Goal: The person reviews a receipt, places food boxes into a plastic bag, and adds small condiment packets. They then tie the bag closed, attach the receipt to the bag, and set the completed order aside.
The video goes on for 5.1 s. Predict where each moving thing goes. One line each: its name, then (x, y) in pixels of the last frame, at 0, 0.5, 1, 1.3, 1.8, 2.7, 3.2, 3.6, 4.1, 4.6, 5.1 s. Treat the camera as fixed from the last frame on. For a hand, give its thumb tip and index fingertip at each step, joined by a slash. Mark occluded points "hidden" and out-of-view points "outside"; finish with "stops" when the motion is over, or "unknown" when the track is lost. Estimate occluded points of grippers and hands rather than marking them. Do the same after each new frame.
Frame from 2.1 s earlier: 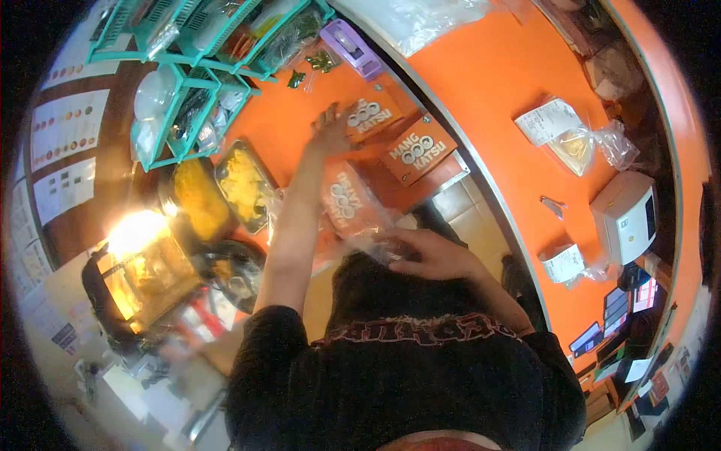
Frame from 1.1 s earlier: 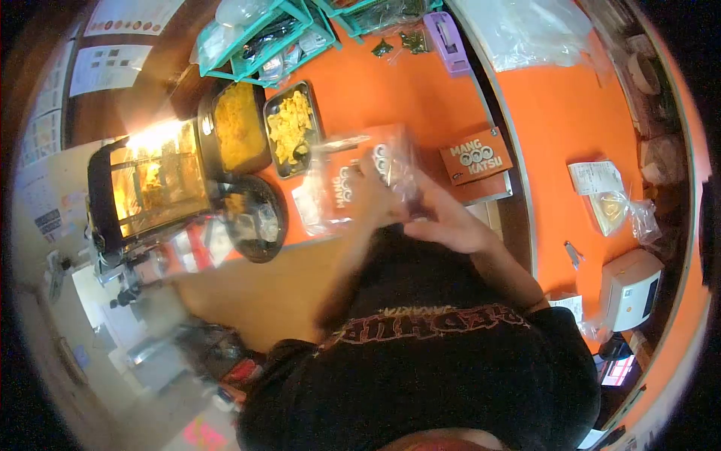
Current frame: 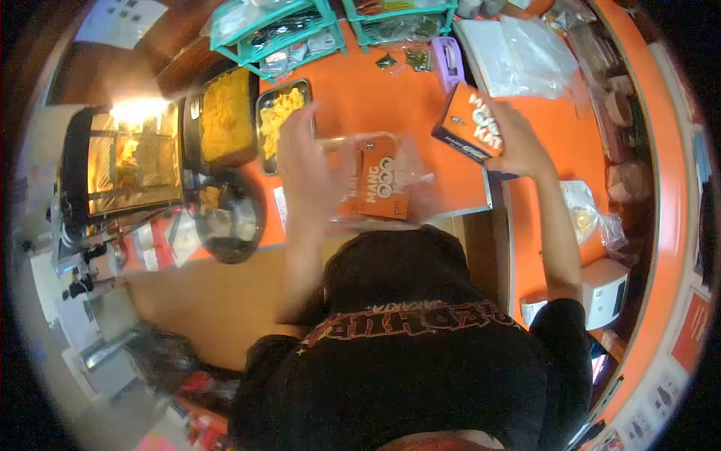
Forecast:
orange Mang Katsu food box: (474, 124) (319, 199) (296, 208) (298, 203) (294, 197) (296, 179) (296, 179) (323, 182) (342, 174) (348, 170) (348, 170)
clear plastic carrier bag: (372, 180) (375, 184) (359, 191) (359, 181) (353, 188) (369, 176) (361, 175) (368, 180) (381, 174) (378, 170) (370, 164)
bunch of thin clear plastic gloves: hidden hidden hidden hidden hidden hidden hidden hidden hidden (206, 14) (232, 6)
left hand: (349, 141)/(316, 104) (268, 186)/(259, 171) (292, 196)/(294, 196) (295, 150)/(297, 152) (223, 203)/(216, 196) (226, 194)/(236, 181) (261, 198)/(265, 162) (321, 210)/(311, 184) (328, 179)/(319, 165) (240, 134)/(242, 130) (220, 5)/(220, 7)
right hand: (491, 159)/(483, 96) (353, 178)/(294, 187) (335, 207)/(304, 211) (328, 219)/(305, 222) (327, 193)/(309, 185) (403, 158)/(390, 136) (388, 160)/(383, 136) (392, 166)/(388, 145) (400, 160)/(394, 137) (451, 142)/(436, 113) (491, 116)/(488, 93)

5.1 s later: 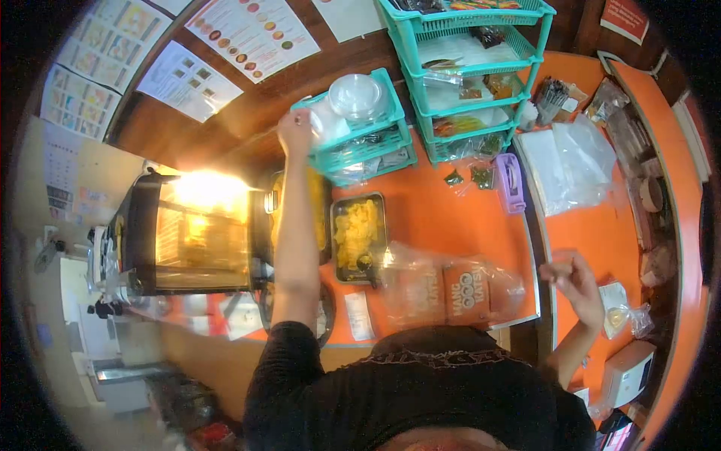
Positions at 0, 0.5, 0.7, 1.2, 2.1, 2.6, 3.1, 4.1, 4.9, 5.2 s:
bunch of thin clear plastic gloves: (321, 120) (403, 161) (428, 167) (445, 228) (327, 330) (346, 341) (318, 326) (329, 320) (300, 312) (302, 298)
left hand: (305, 111)/(304, 111) (378, 174)/(379, 164) (384, 202)/(379, 190) (315, 224)/(321, 215) (312, 328)/(310, 324) (348, 320)/(345, 312) (288, 318)/(296, 310) (324, 297)/(332, 281) (284, 310)/(291, 305) (288, 293)/(297, 292)
right hand: (556, 283)/(555, 258) (429, 171)/(404, 159) (426, 172)/(422, 160) (440, 209)/(441, 196) (387, 265)/(382, 256) (356, 311)/(352, 287) (380, 260)/(377, 254) (367, 272)/(365, 267) (315, 120)/(302, 112) (294, 88)/(292, 80)

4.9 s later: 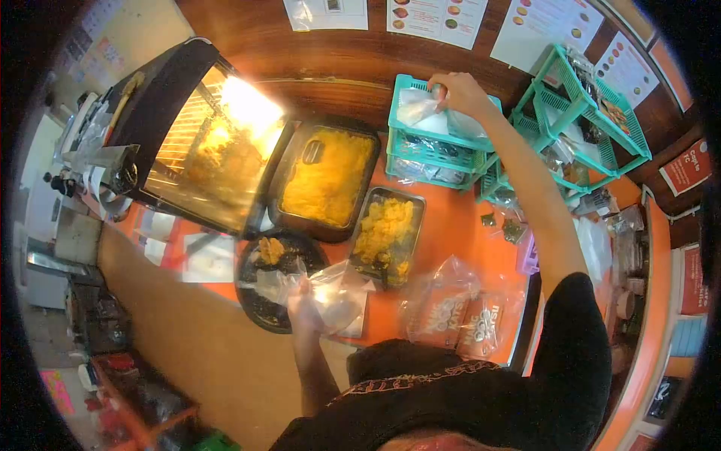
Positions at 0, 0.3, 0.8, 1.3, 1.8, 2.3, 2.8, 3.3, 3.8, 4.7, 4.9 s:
bunch of thin clear plastic gloves: (332, 295) (340, 281) (350, 267) (371, 256) (369, 287) (362, 232) (354, 220) (353, 232) (361, 240) (488, 307) hidden
thin clear plastic glove: (418, 109) (427, 96) (448, 95) (445, 224) (451, 251) (409, 207) hidden hidden hidden hidden hidden
thin clear plastic glove: hidden hidden hidden hidden hidden hidden (409, 112) (419, 110) (432, 86) hidden hidden
left hand: (300, 283)/(308, 280) (313, 266)/(319, 267) (344, 233)/(349, 210) (372, 215)/(391, 199) (361, 245)/(383, 227) (341, 229)/(346, 210) (335, 222)/(335, 211) (313, 228)/(325, 219) (306, 230)/(330, 222) (473, 303)/(484, 294) (461, 275)/(466, 266)
right hand: (441, 106)/(432, 91) (447, 67)/(446, 58) (486, 82)/(492, 76) (465, 245)/(461, 224) (457, 252)/(463, 216) (415, 208)/(418, 181) (415, 126)/(409, 119) (439, 111)/(432, 105) (460, 82)/(454, 81) (500, 322)/(508, 315) (483, 324)/(490, 316)

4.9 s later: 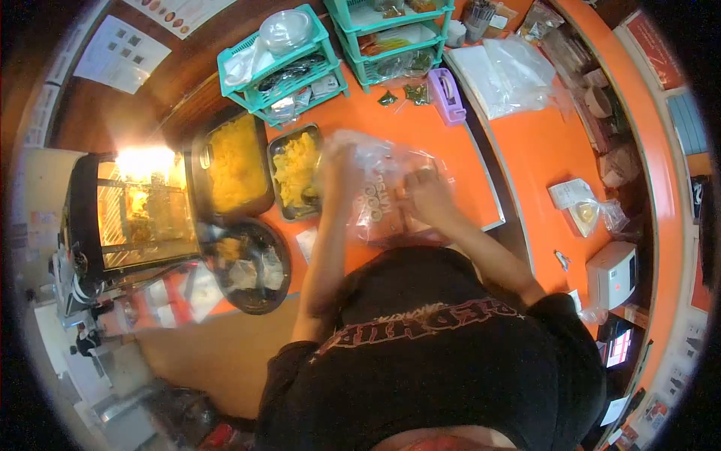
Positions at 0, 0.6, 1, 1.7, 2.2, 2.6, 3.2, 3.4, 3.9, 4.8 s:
orange Mang Katsu food box: (419, 211) (419, 211) (419, 211) (419, 211) (419, 211) (419, 211) (419, 211) (419, 211) (419, 211) (433, 153)
orange Mang Katsu food box: (377, 206) (377, 206) (377, 206) (377, 206) (377, 206) (377, 206) (377, 206) (377, 206) (377, 206) (431, 217)
clear plastic carrier bag: (394, 194) (391, 190) (391, 193) (390, 196) (388, 194) (387, 197) (388, 199) (387, 198) (384, 196) (431, 182)
left hand: (355, 159)/(354, 149) (381, 165)/(380, 165) (375, 169)/(387, 165) (384, 203)/(394, 193) (391, 179)/(395, 174) (397, 185)/(394, 161) (400, 183)/(390, 163) (388, 173)/(382, 166) (306, 196)/(310, 196) (310, 203)/(332, 210)
right hand: (410, 190)/(413, 179) (443, 188)/(429, 162) (450, 179)/(448, 171) (381, 222)/(375, 200) (407, 210)/(397, 170) (390, 194)/(383, 180) (380, 206)/(376, 185) (380, 205)/(379, 180) (391, 187)/(385, 179) (417, 194)/(405, 185)

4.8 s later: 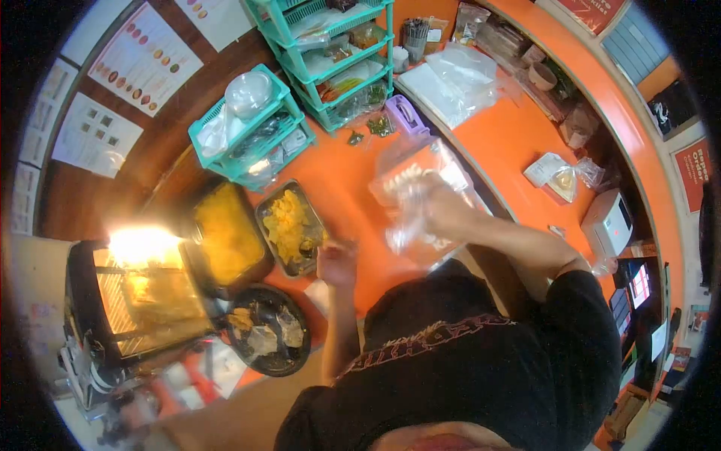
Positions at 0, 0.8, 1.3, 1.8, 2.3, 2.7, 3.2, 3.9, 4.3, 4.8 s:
orange Mang Katsu food box: (415, 175) (447, 185) stops
orange Mang Katsu food box: (430, 231) (416, 219) stops
clear plastic carrier bag: (420, 201) (426, 201) (418, 206) (458, 166) (437, 191) (444, 192) (441, 193) (438, 195) (440, 197) (429, 204)
left hand: (316, 251)/(339, 252) (411, 53)/(404, 54) (426, 42)/(419, 43) (411, 181)/(407, 178) (449, 194)/(442, 195) (436, 197)/(432, 199) (437, 196)/(433, 199) (435, 199)/(432, 202) (432, 193)/(429, 197) (324, 237)/(321, 238)
right hand: (413, 214)/(400, 210) (427, 227)/(426, 222) (417, 232)/(418, 227) (459, 182)/(458, 178) (441, 185)/(441, 183) (445, 195)/(441, 191) (446, 187)/(445, 193) (445, 188)/(442, 195) (447, 192)/(444, 195) (458, 185)/(451, 171)

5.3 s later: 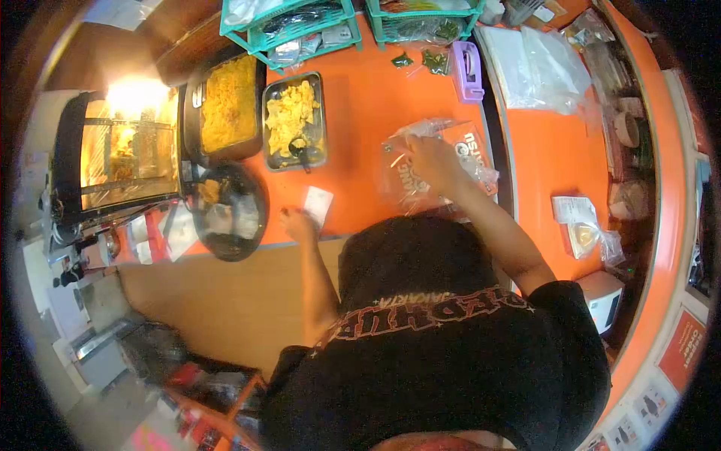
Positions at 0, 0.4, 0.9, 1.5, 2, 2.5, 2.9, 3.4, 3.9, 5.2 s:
orange Mang Katsu food box: (464, 154) (464, 154) (464, 154) (464, 154) (464, 154) (464, 154) (464, 154) (464, 154) (464, 154) (563, 162)
orange Mang Katsu food box: (415, 175) (415, 175) (415, 175) (415, 175) (415, 175) (415, 175) (415, 175) (415, 175) (415, 175) (540, 142)
clear plastic carrier bag: (437, 167) (439, 169) (447, 171) (465, 172) (462, 172) (458, 167) (452, 171) (455, 172) (445, 175) (565, 155)
white paper receipt: (317, 209) (322, 208) (391, 188) (403, 182) (413, 177) (404, 192) (400, 193) (402, 191) (400, 174) (562, 144)
small metal stapler: (549, 274) (549, 274) (549, 274) (554, 278) (575, 257) (401, 162) (410, 159) (414, 161) (355, 149) (363, 188)
left hand: (303, 206)/(291, 208) (324, 202)/(317, 202) (390, 176)/(381, 168) (548, 277)/(553, 282) (570, 259)/(576, 254) (400, 171)/(399, 151) (406, 165)/(412, 148) (409, 163)/(419, 154) (359, 151)/(358, 142) (366, 196)/(364, 182)
right hand: (410, 154)/(414, 148) (412, 157)/(418, 154) (420, 159)/(422, 156) (438, 182)/(438, 176) (434, 181)/(432, 168) (426, 162)/(425, 158) (429, 163)/(428, 159) (431, 167)/(431, 161) (459, 186)/(466, 165) (628, 143)/(621, 149)

